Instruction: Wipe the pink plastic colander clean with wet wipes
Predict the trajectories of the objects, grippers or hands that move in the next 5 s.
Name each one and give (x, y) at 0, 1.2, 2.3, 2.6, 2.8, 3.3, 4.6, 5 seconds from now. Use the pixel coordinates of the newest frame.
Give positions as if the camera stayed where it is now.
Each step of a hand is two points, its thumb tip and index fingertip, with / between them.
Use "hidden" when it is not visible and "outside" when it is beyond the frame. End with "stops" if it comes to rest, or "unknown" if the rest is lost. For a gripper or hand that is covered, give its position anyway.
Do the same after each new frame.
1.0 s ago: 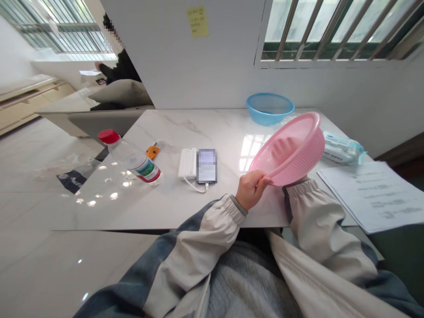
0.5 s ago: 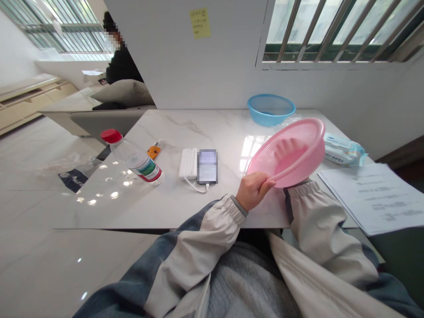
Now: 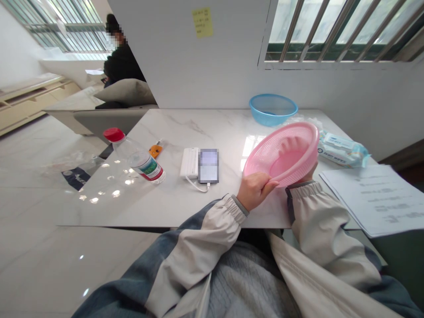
pink plastic colander: (282, 155) (272, 148) (252, 133) (248, 133) (248, 134) (260, 131) (277, 129) (289, 133)
left hand: (279, 185)/(270, 188) (280, 180)/(270, 183) (266, 164)/(266, 163) (265, 163)/(265, 164) (264, 163)/(265, 164) (270, 171)/(271, 170) (272, 175)/(275, 173) (272, 175)/(275, 176)

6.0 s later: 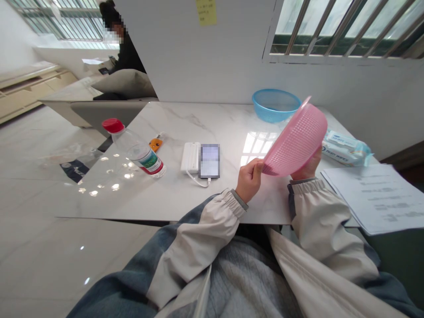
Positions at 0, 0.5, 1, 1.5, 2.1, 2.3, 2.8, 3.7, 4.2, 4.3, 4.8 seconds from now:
pink plastic colander: (297, 141) (291, 146) (285, 148) (280, 144) (270, 139) (265, 135) (240, 126) (290, 128) (300, 141) (301, 144) (294, 147)
white wet wipe: hidden hidden hidden (320, 136) (298, 151) (285, 151) (261, 151) hidden hidden hidden (335, 136)
left hand: (262, 162)/(268, 170) (268, 168)/(271, 172) (275, 172)/(274, 175) (278, 173)/(274, 173) (269, 165)/(267, 170) (264, 161)/(265, 166) (249, 155)/(250, 161) (272, 174)/(274, 170) (271, 176)/(274, 173) stops
right hand: (319, 137)/(310, 132) (325, 138)/(310, 130) (327, 136)/(306, 133) (332, 139)/(313, 128) (291, 160)/(283, 145) (275, 164)/(267, 162) (256, 166)/(255, 150) (292, 151)/(276, 145) unknown

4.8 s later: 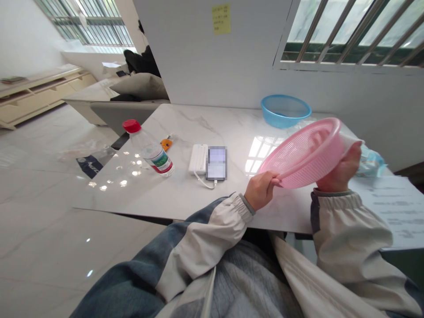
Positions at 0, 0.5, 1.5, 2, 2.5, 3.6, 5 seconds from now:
pink plastic colander: (303, 154) (284, 148) (271, 135) (295, 137) (306, 147) (275, 138) (287, 136)
white wet wipe: (346, 144) (318, 148) (284, 170) hidden hidden (301, 143) hidden
left hand: (279, 182)/(281, 178) (273, 174)/(275, 172) (278, 172)/(278, 169) (278, 177)/(280, 174) (277, 178)/(280, 177) (273, 172)/(276, 169) (276, 176)/(279, 172)
right hand: (360, 144)/(335, 133) (314, 156)/(306, 140) (295, 161)/(278, 156) (302, 151)/(286, 149) (332, 138)/(316, 136) (285, 165)/(287, 142) (287, 156)/(281, 151)

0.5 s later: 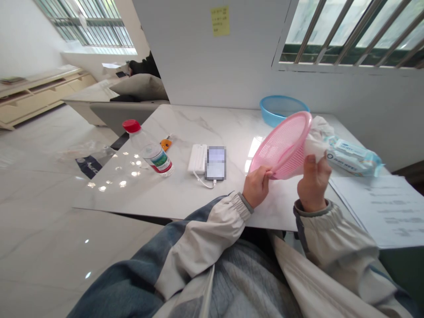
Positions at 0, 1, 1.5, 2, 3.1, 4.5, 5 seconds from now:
pink plastic colander: (283, 148) (270, 135) (293, 137) (304, 147) (274, 138) (285, 136) (297, 140)
white wet wipe: (316, 148) (283, 170) hidden hidden (299, 143) hidden hidden
right hand: (312, 155)/(304, 140) (294, 161)/(276, 156) (301, 151)/(284, 149) (330, 138)/(315, 136) (283, 165)/(285, 142) (286, 156)/(280, 151) (305, 145)/(296, 142)

